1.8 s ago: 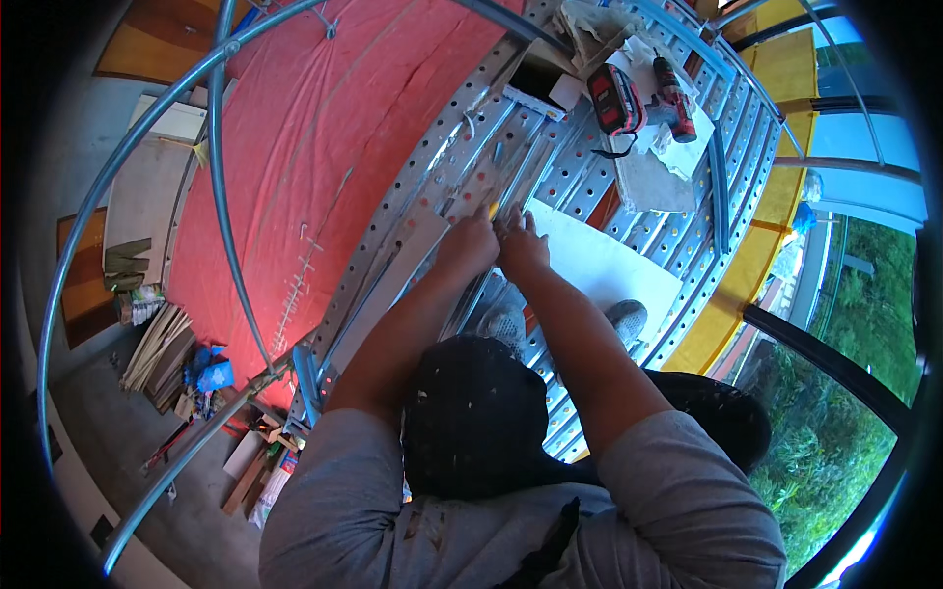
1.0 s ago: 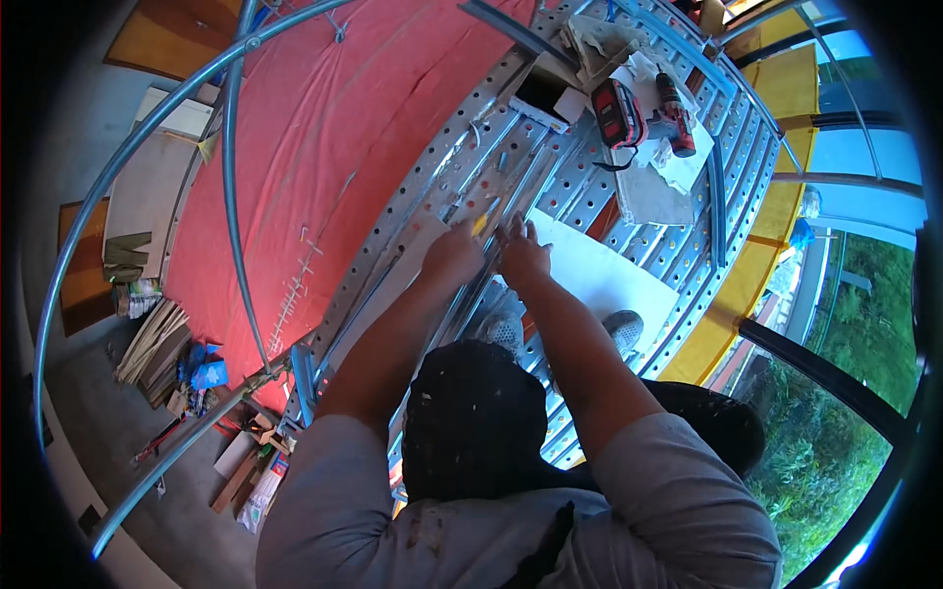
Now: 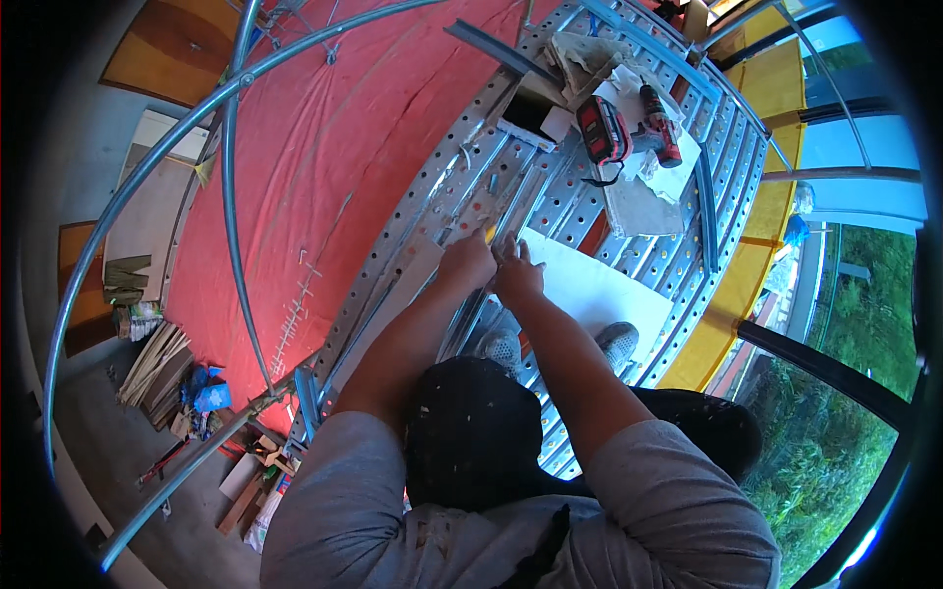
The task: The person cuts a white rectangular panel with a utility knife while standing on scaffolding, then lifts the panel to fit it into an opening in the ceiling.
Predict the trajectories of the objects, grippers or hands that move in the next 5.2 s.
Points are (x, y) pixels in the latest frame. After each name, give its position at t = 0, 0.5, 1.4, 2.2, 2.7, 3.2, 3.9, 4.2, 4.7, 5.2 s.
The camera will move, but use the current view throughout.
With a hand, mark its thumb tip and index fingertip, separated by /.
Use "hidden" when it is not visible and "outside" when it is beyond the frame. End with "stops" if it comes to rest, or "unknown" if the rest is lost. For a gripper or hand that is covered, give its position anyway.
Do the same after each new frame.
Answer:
white rectangular panel: (589, 290) (589, 290) (589, 290) (589, 290) (589, 290) (589, 290) (589, 290) (588, 296) (576, 294) (597, 271)
yellow utility knife: (489, 234) (448, 310) (454, 282) (461, 275) (476, 264) (479, 243) (426, 319) (426, 316) (409, 329) (409, 329)
left hand: (486, 249)/(476, 233) (443, 324)/(440, 308) (453, 305)/(445, 287) (460, 288)/(450, 276) (472, 282)/(465, 265) (476, 256)/(463, 241) (424, 327)/(412, 321) (453, 328)/(434, 311) (459, 334)/(442, 310) (456, 319)/(454, 298)

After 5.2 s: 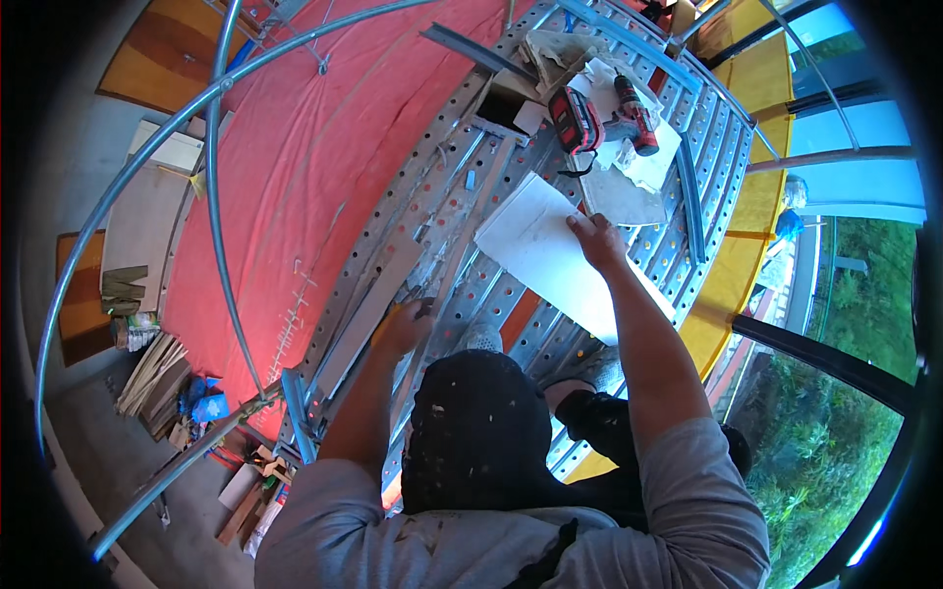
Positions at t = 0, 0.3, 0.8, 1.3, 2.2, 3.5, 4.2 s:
white rectangular panel: (570, 259) (560, 260) (554, 264) (557, 264) (549, 264) (553, 269) (564, 268)
yellow utility knife: (385, 325) (385, 325) (385, 325) (387, 320) (391, 311) (389, 322) (405, 312)
left hand: (433, 316)/(431, 296) (455, 313)/(446, 295) (454, 285)/(441, 274) (464, 237)/(444, 236) (386, 314)/(379, 298) (386, 326)/(375, 311) (403, 315)/(396, 305)
right hand: (568, 216)/(587, 219) (553, 218)/(570, 217) (514, 261)/(525, 216) (504, 278)/(490, 239) (497, 285)/(499, 231) (507, 287)/(505, 238) (510, 284)/(513, 230)

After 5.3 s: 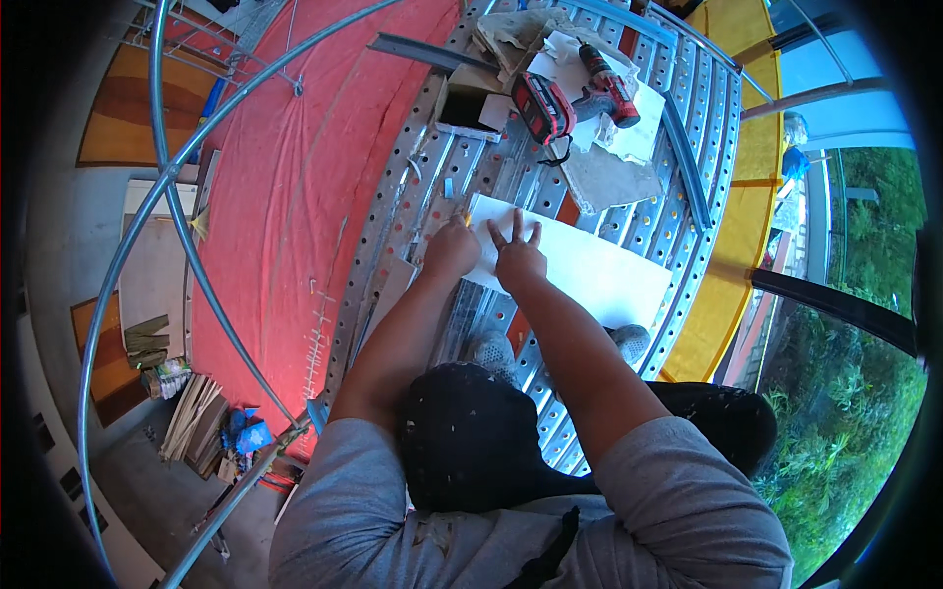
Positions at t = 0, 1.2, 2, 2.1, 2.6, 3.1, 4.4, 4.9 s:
yellow utility knife: (466, 219) (476, 210) (472, 218) (466, 220) (472, 214) (471, 215) (450, 249) (471, 217)
left hand: (470, 225)/(458, 221) (483, 221)/(467, 215) (474, 226)/(459, 221) (474, 224)/(456, 221) (478, 219)/(461, 216) (476, 222)/(462, 215) (458, 260)/(444, 250) (477, 229)/(461, 217)

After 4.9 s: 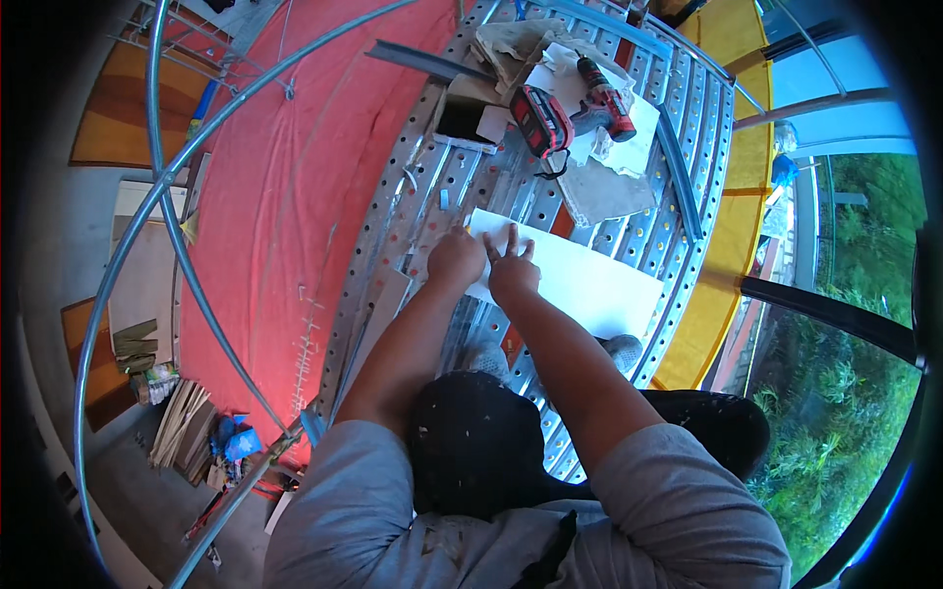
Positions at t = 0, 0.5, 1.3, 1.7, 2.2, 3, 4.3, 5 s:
yellow utility knife: (466, 228) (466, 221) (471, 231) (469, 234) (439, 229) (465, 234) (467, 218) (458, 241)
left hand: (472, 240)/(456, 228) (474, 234)/(457, 222) (471, 244)/(461, 235) (465, 248)/(457, 240) (446, 240)/(429, 223) (461, 246)/(456, 224) (468, 234)/(467, 209) (454, 265)/(451, 248)

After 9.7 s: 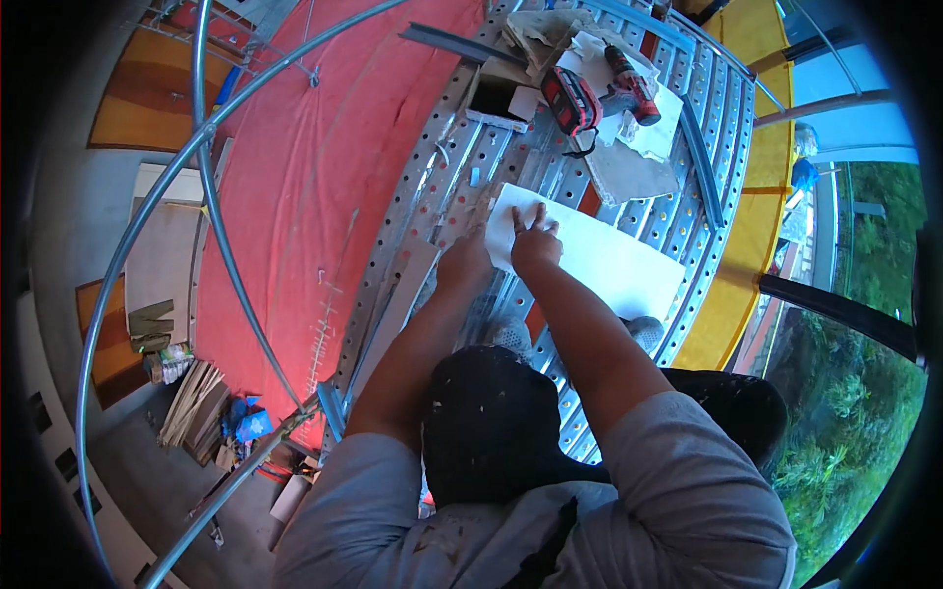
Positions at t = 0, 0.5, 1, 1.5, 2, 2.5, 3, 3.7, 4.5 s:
yellow utility knife: (483, 225) (483, 229) (483, 234) (474, 249) (467, 260) (471, 261) (460, 274) (462, 277) (456, 301)
left hand: (483, 245)/(480, 224) (481, 251)/(478, 237) (483, 254)/(479, 237) (477, 259)/(471, 237) (469, 271)/(465, 245) (474, 271)/(472, 251) (465, 279)/(459, 255) (466, 286)/(464, 260) (455, 312)/(442, 288)
right hand: (524, 241)/(516, 205) (525, 243)/(515, 205) (528, 248)/(517, 203) (522, 249)/(515, 205) (522, 252)/(515, 205) (526, 245)/(517, 207) (524, 244)/(518, 203) (524, 247)/(515, 208) (541, 241)/(565, 199)

